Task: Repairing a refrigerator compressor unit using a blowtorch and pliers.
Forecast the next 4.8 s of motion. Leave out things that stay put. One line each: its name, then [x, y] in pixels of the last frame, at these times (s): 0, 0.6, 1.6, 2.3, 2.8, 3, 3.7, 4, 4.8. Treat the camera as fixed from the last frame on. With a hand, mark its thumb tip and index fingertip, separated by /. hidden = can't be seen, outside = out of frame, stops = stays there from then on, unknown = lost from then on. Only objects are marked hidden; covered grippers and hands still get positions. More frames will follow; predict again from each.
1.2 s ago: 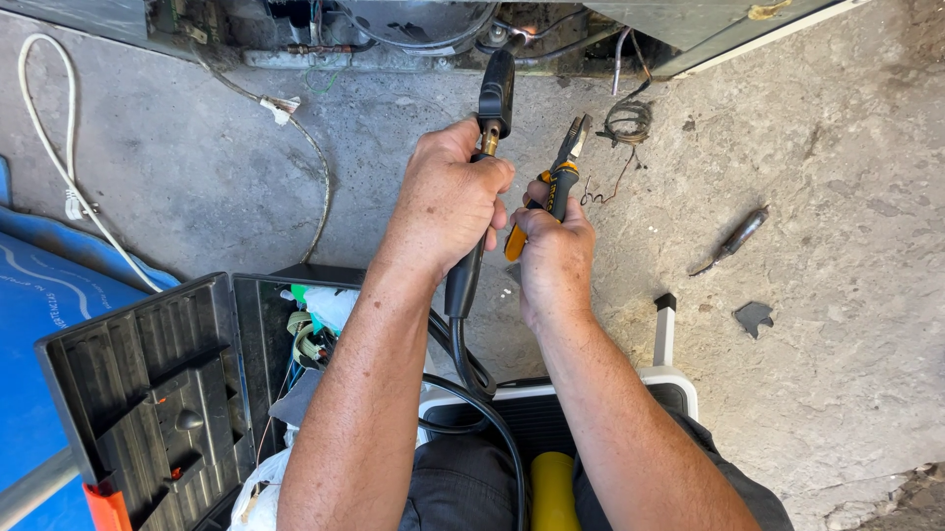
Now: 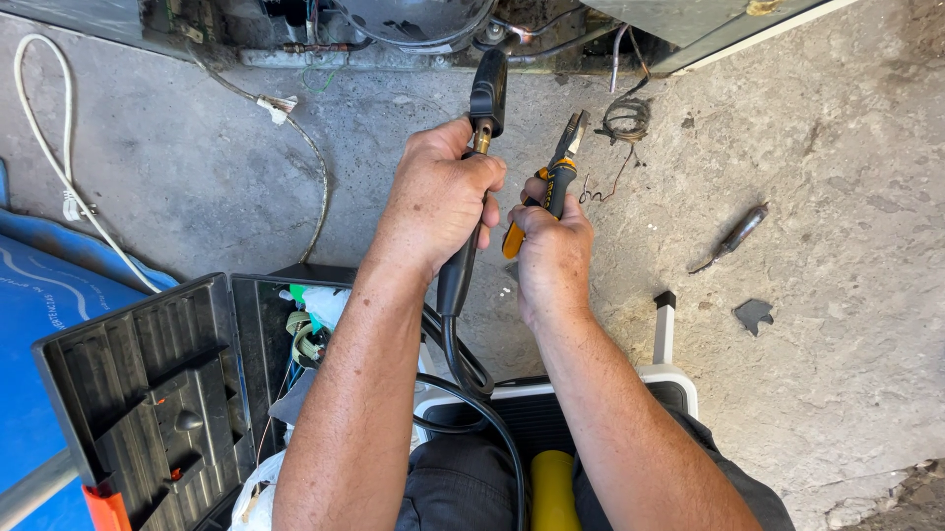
yellow and black pliers: [557, 177] [554, 177] [555, 176] [560, 135] [556, 91] [558, 89] [559, 89] [559, 87] [575, 89]
thin dark compressor tube: [558, 19] [558, 19] [558, 19] [558, 19] [558, 19] [558, 19] [554, 26] [555, 29] [575, 33]
right hand: [518, 212]/[528, 187] [518, 214]/[528, 188] [516, 211]/[526, 185] [525, 178]/[534, 154] [535, 133]/[541, 120] [544, 132]/[548, 122] [551, 135]/[567, 123] [545, 120]/[569, 117] [561, 120]/[584, 121]

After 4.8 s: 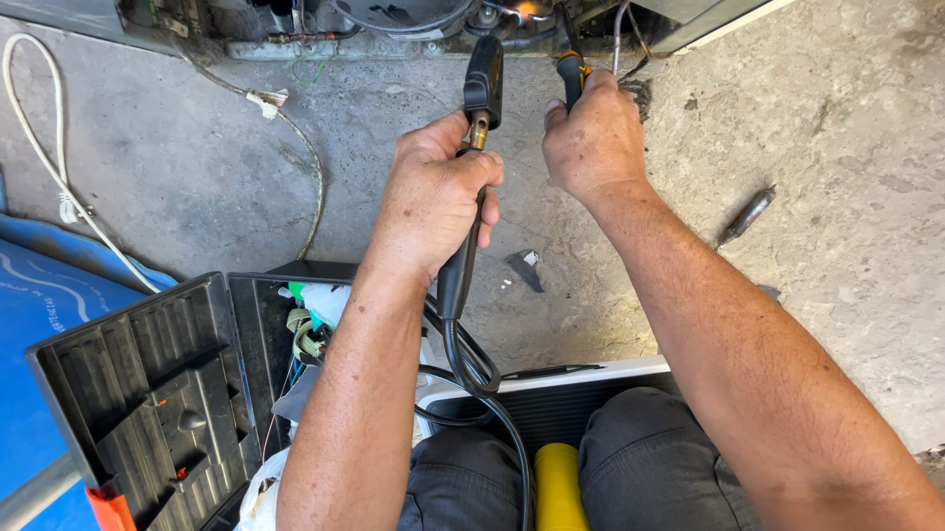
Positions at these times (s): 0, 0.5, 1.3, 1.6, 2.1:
black blowtorch with hose: [477, 143] [471, 159] [475, 197] [468, 206] [468, 214]
thin dark compressor tube: [570, 10] [582, 7] outside stops
left hand: [494, 167]/[493, 165] [495, 183]/[493, 176] [492, 217]/[509, 198] [487, 227]/[504, 202] [485, 234]/[506, 202]
right hand: [558, 103]/[582, 104] [581, 115]/[602, 104] [564, 109]/[573, 114] [559, 91]/[564, 92] [569, 137]/[567, 131]

